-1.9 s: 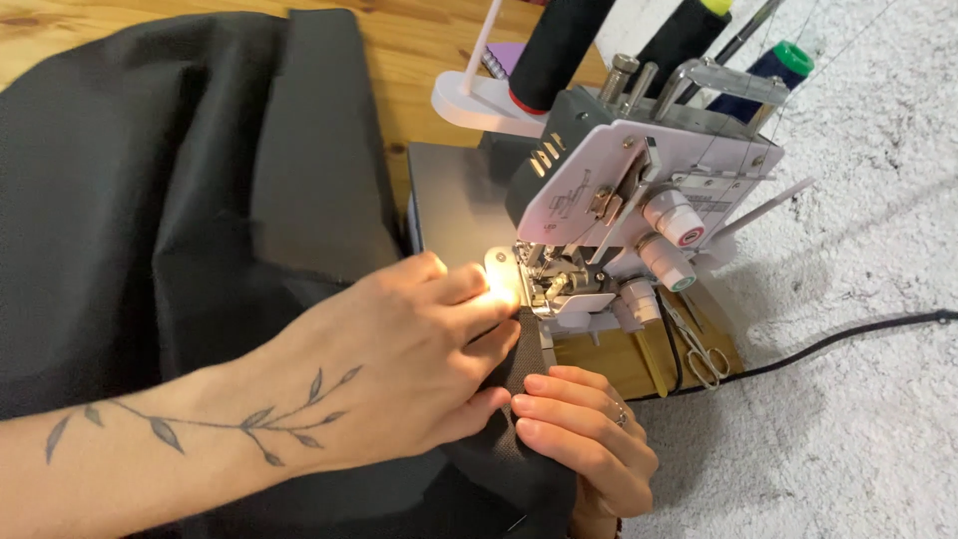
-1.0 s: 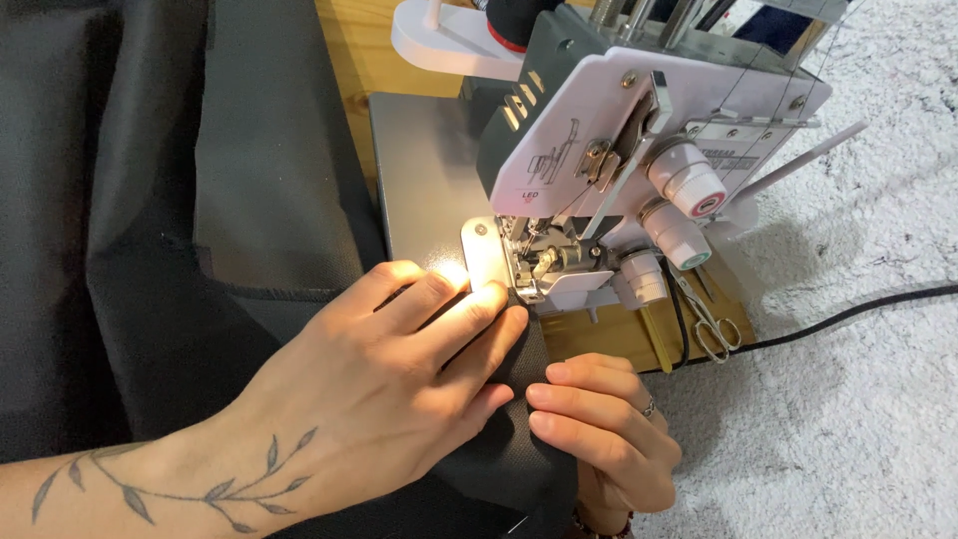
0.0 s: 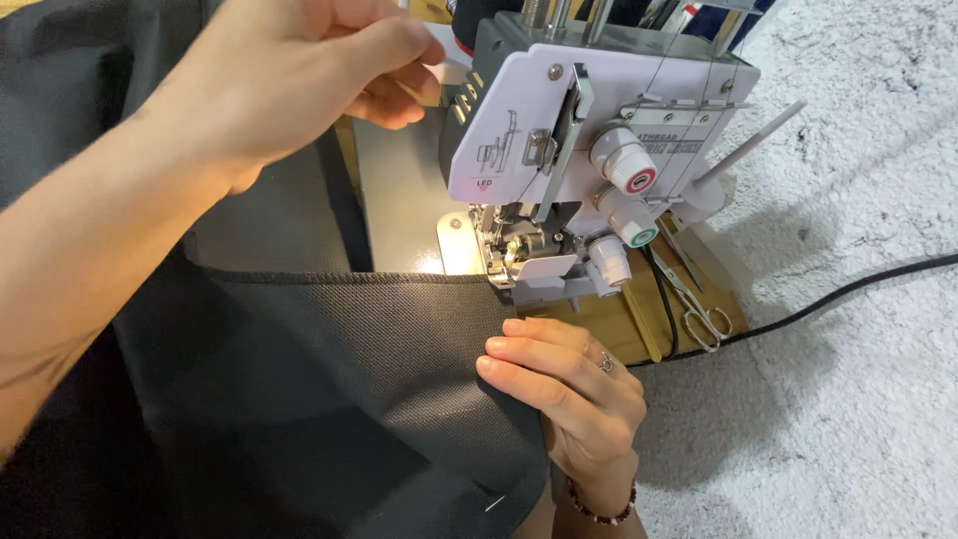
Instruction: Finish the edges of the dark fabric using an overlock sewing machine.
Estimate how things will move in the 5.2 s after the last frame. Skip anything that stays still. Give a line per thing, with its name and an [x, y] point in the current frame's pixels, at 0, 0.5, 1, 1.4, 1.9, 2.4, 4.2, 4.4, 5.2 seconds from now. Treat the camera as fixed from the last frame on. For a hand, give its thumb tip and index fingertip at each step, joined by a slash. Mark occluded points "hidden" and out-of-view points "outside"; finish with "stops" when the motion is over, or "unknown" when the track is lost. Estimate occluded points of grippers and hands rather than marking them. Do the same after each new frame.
dark fabric: [254, 359] [270, 363] [288, 374] [238, 338] [258, 368] [256, 377] outside outside [165, 513]
left hand: [424, 34]/[445, 75] [477, 65]/[472, 90] [384, 129]/[343, 166] [500, 390]/[506, 325] [494, 380]/[509, 317] [488, 354]/[499, 294] unknown
right hand: [498, 367]/[482, 363] [506, 369]/[483, 367] [507, 370]/[487, 367] [517, 385]/[495, 373] [553, 406]/[521, 404] [544, 382]/[524, 380] outside outside outside

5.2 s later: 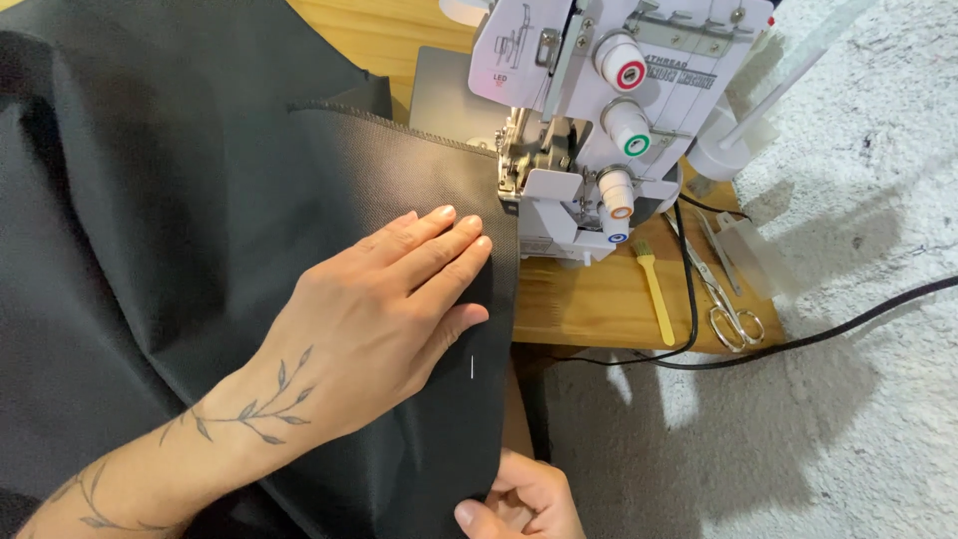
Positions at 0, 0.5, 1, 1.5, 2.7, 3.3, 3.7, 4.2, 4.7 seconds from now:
dark fabric: [210, 255] [206, 260] [198, 256] [189, 250] [266, 180] [358, 173] [329, 177] [254, 388] [223, 415]
left hand: [484, 312]/[486, 247] [479, 315]/[477, 250] [474, 313]/[476, 248] [473, 429]/[487, 276] [432, 192]/[433, 206] [451, 341]/[472, 320] [358, 269]/[355, 249] [374, 213]/[348, 165] [398, 189]/[385, 207]
right hand: [462, 501]/[442, 458] [458, 496]/[447, 447] [471, 463]/[462, 417] [485, 429]/[486, 371] [501, 266]/[507, 253] [819, 141]/[797, 127] [798, 138]/[773, 114] [474, 445]/[480, 390] outside/[406, 473]

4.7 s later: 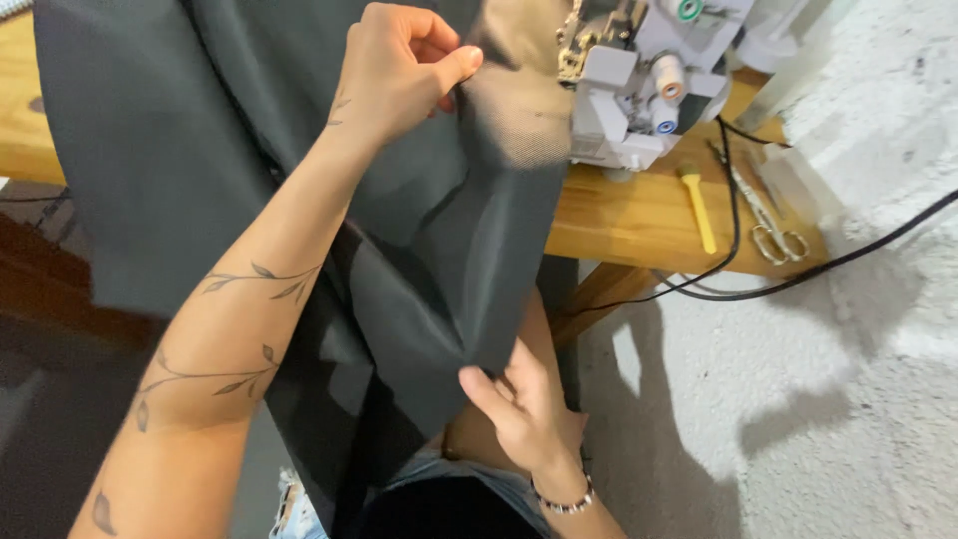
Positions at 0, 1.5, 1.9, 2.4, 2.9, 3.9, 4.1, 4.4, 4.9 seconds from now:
dark fabric: [329, 225] [327, 114] [324, 101] [333, 98] [325, 101] [324, 95] stops
left hand: [476, 55]/[463, 73] [541, 167]/[548, 119] [538, 153]/[546, 105] [537, 141]/[544, 96] [534, 144]/[542, 99] [541, 159]/[548, 107] stops
right hand: [467, 369]/[465, 315] [516, 303]/[516, 287] [511, 297]/[531, 311] [522, 277]/[510, 253] [531, 271]/[524, 237] [551, 251]/[557, 207] [551, 245]/[557, 202] [526, 250]/[529, 217] [525, 251]/[533, 207]

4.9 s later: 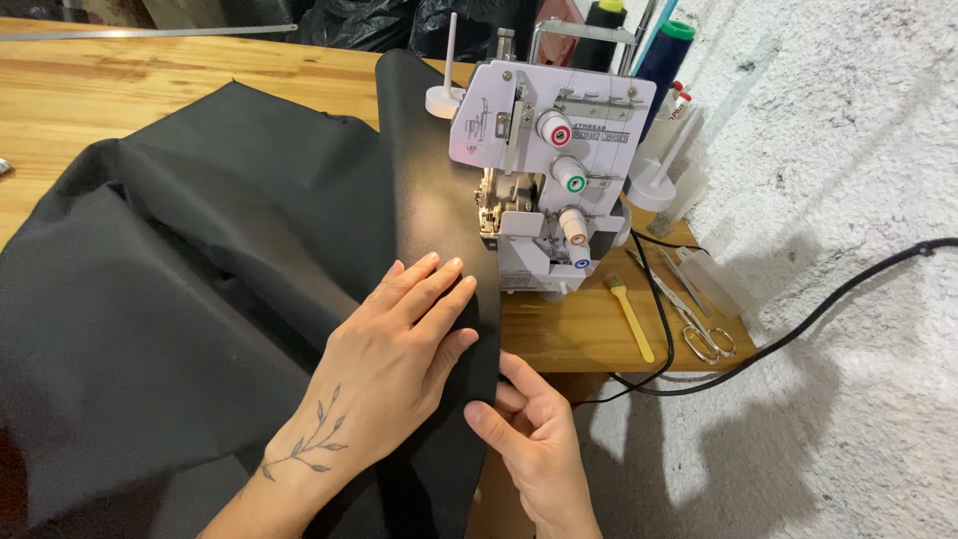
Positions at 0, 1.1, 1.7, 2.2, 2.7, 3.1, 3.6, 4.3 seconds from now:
dark fabric: [254, 292] [253, 290] [253, 294] [259, 289] [259, 284] [261, 275] [253, 270] [256, 253]
left hand: [470, 330]/[470, 280] [460, 315]/[463, 269] [458, 316]/[462, 268] [458, 309]/[461, 263] [455, 281]/[463, 248] [447, 261]/[465, 235] [448, 240]/[462, 213] [481, 270]/[458, 190]
right hand: [469, 405]/[473, 352] [468, 401]/[473, 344] [469, 407]/[468, 354] [464, 409]/[456, 368] [464, 406]/[455, 362] [461, 404]/[453, 364] [455, 413]/[446, 374] [455, 410]/[445, 369]

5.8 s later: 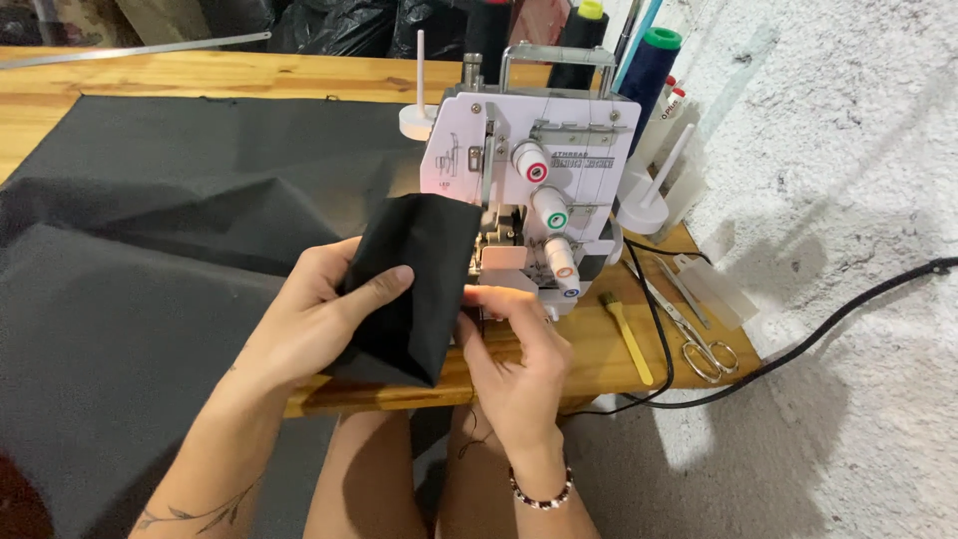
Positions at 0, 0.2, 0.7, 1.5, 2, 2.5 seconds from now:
dark fabric: [202, 277] [206, 263] [242, 252] [311, 287] [253, 361] [231, 373]
left hand: [409, 270]/[415, 287] [411, 262]/[426, 263] [413, 254]/[427, 248] [443, 498]/[466, 453] outside/[421, 512] outside
right hand: [466, 312]/[467, 296] [462, 304]/[467, 294] [474, 311]/[491, 299] [710, 177]/[704, 168] [537, 351]/[552, 337] [455, 416]/[423, 410]

